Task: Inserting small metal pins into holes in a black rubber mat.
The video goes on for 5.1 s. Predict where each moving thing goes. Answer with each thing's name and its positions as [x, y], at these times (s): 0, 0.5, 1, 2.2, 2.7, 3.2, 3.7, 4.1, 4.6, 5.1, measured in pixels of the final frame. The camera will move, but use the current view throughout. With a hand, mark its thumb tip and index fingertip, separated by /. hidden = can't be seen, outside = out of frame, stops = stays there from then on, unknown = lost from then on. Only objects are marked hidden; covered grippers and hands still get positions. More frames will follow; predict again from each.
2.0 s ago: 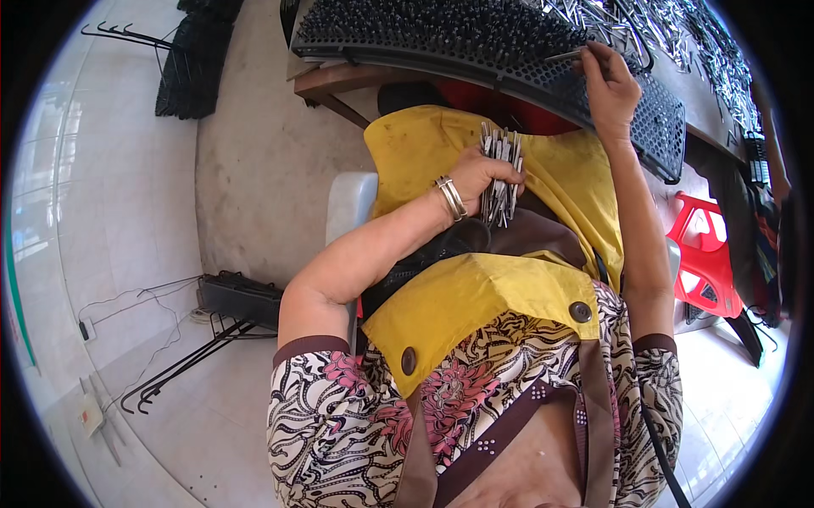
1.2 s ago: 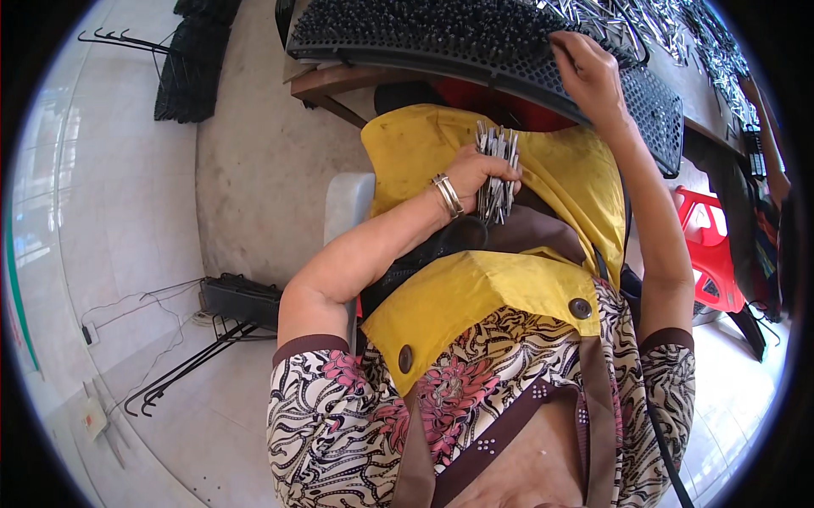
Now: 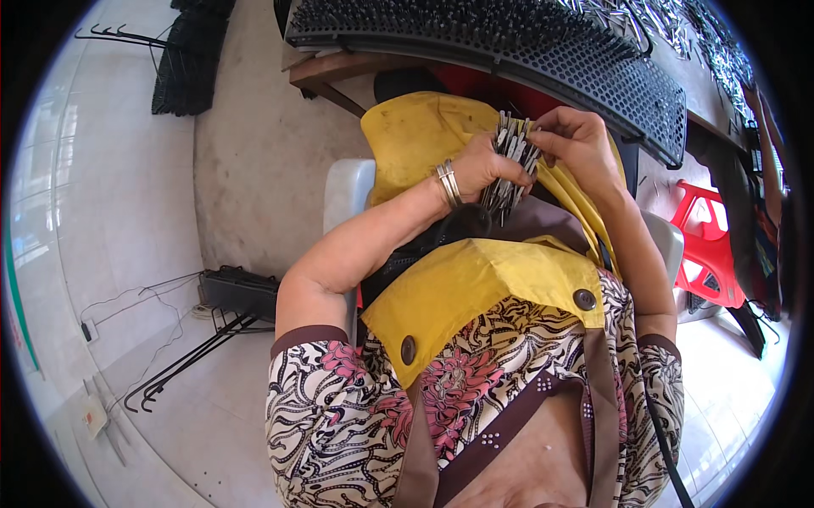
a few thin metal pins: hidden [550, 125] [532, 154] hidden hidden hidden hidden hidden hidden hidden
thin metal pin: hidden hidden hidden [530, 141] [532, 141] [545, 112] hidden hidden hidden hidden
left hand: [528, 179]/[533, 162] [519, 161]/[521, 139] [522, 156]/[520, 136] [524, 161]/[521, 145] [524, 161]/[522, 143] [523, 159]/[520, 141] [526, 162]/[523, 146] [527, 163]/[525, 145] [530, 174]/[531, 153] [532, 177]/[535, 157]
right hand: [535, 136]/[533, 132] [562, 96]/[562, 94] [537, 126]/[536, 122] [532, 28]/[539, 25] [528, 30]/[536, 22] [548, 100]/[549, 95] [549, 26]/[549, 13] [539, 31]/[539, 22] [528, 112]/[526, 108] [570, 87]/[564, 85]

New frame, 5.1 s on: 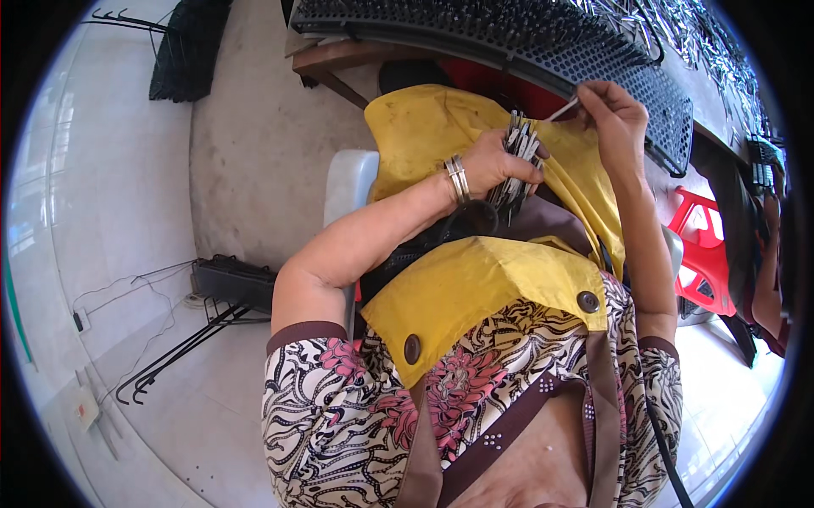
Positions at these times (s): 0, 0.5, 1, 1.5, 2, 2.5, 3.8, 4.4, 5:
thin metal pin: hidden hidden hidden hidden [536, 132] [556, 98] hidden hidden hidden
left hand: [538, 177]/[542, 157] [539, 174]/[542, 157] [540, 177]/[543, 159] [545, 187]/[550, 164] stops
right hand: [580, 90]/[575, 88] [571, 30]/[574, 22] [542, 59]/[543, 45] [535, 120]/[536, 124] [544, 118]/[543, 123] [579, 72]/[576, 81] [525, 29]/[538, 29] [531, 119]/[534, 123] [590, 58]/[585, 63]

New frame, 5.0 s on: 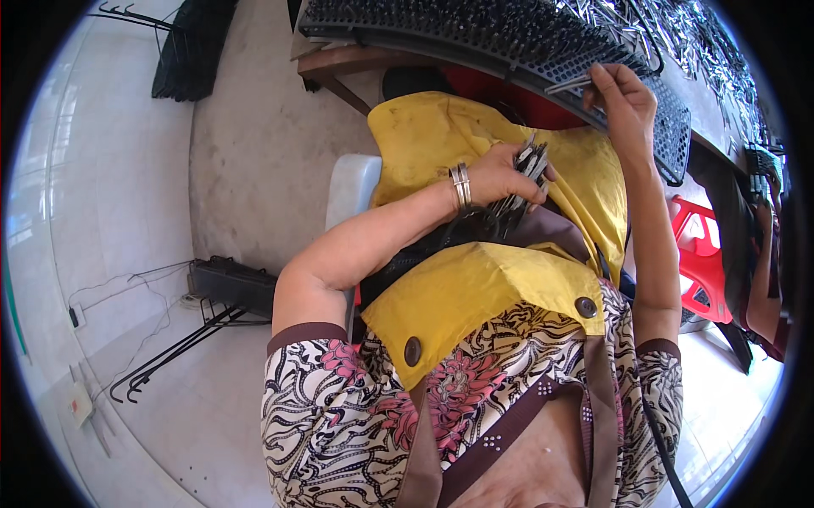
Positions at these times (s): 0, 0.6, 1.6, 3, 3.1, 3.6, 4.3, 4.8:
a few thin metal pins: [568, 85] [560, 57] [562, 67] hidden hidden hidden hidden hidden
right hand: [592, 69]/[586, 74] [577, 43]/[573, 44] [585, 66]/[591, 67] [549, 54]/[544, 43] [548, 52]/[543, 40] [562, 65]/[563, 59] [546, 152]/[548, 150] [626, 94]/[625, 87]

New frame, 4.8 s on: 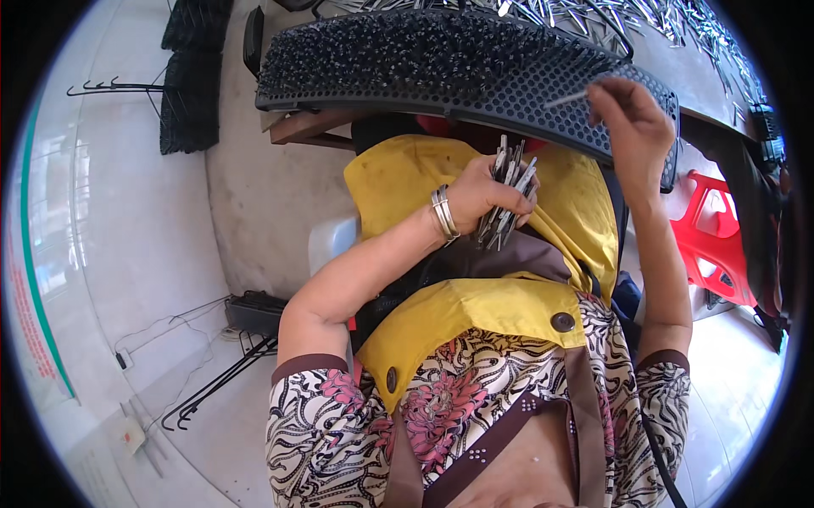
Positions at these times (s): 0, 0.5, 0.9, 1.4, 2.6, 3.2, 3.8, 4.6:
bundle of metal pins: [506, 193] [482, 186] [489, 188] [485, 144] [524, 144] [518, 176] [510, 174] [523, 202]
left hand: [529, 208]/[534, 189] [507, 191]/[510, 170] [516, 191]/[516, 170] [510, 135]/[492, 106] [551, 157]/[536, 133] [545, 187]/[532, 158] [538, 183]/[528, 155] [550, 210]/[545, 184]
right hand: [592, 93]/[590, 85] [551, 58]/[554, 54] [550, 69]/[546, 63] [515, 166]/[492, 154] [532, 216]/[517, 182] [565, 190]/[562, 173] [564, 190]/[563, 180] [595, 137]/[595, 120]

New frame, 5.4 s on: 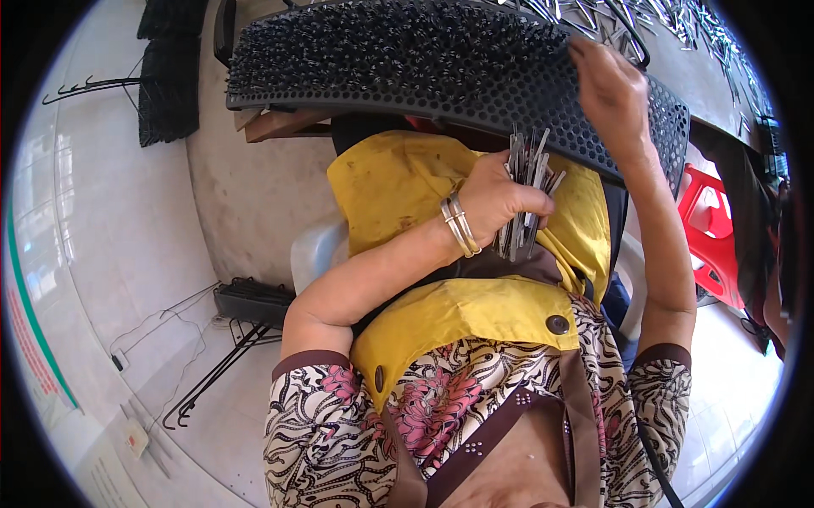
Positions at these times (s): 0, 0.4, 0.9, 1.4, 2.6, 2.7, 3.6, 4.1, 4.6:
a few thin metal pins: hidden hidden hidden hidden hidden hidden [559, 149] [572, 60] hidden
left hand: [553, 206]/[549, 178] [558, 209]/[557, 182] [558, 206]/[557, 178] [560, 207]/[559, 176] [557, 209]/[562, 177] [557, 210]/[562, 177] [549, 228]/[564, 198] [546, 212]/[556, 188] [545, 209]/[554, 184]
right hand: [580, 56]/[574, 39] [570, 65]/[567, 42] [612, 85]/[609, 80] [579, 54]/[581, 45] [576, 48]/[575, 32] [573, 48]/[571, 31] [574, 119]/[570, 126] [595, 55]/[596, 50] [562, 61]/[560, 50]

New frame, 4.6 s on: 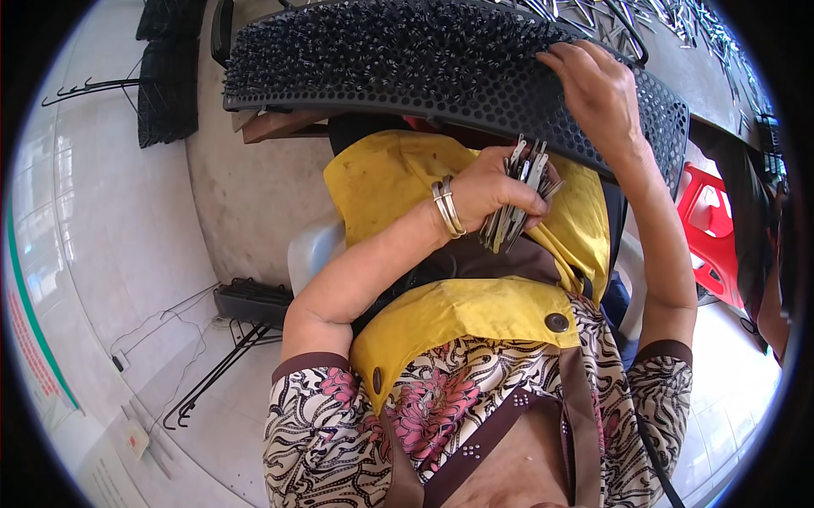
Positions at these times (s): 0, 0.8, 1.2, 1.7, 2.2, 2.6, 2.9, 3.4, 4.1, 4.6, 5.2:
bundle of metal pins: [519, 194] [519, 194] [518, 192] [515, 181] [520, 169] [521, 168] [518, 169] [521, 173] [517, 179] [525, 185] [522, 176]
a few thin metal pins: hidden hidden hidden hidden [566, 157] [574, 139] [601, 94] hidden hidden hidden hidden
thin metal pin: hidden hidden hidden hidden hidden hidden [563, 125] [563, 128] [563, 131] [573, 142] [574, 120]
left hand: [544, 207]/[553, 183] [545, 208]/[555, 183] [544, 204]/[553, 178] [547, 183]/[547, 163] [552, 168]/[544, 147] [554, 168]/[546, 147] [551, 163]/[539, 145] [551, 170]/[540, 147] [546, 180]/[545, 161] [555, 191]/[555, 168] [554, 179]/[552, 155]
right hand: [560, 60]/[557, 49] [553, 54]/[556, 42] [565, 66]/[565, 49] [550, 155]/[550, 137] [586, 132]/[587, 129] [603, 110]/[599, 102] [632, 80]/[630, 71] [611, 54]/[615, 45] [589, 52]/[592, 45] [598, 66]/[607, 48] [606, 92]/[598, 84]

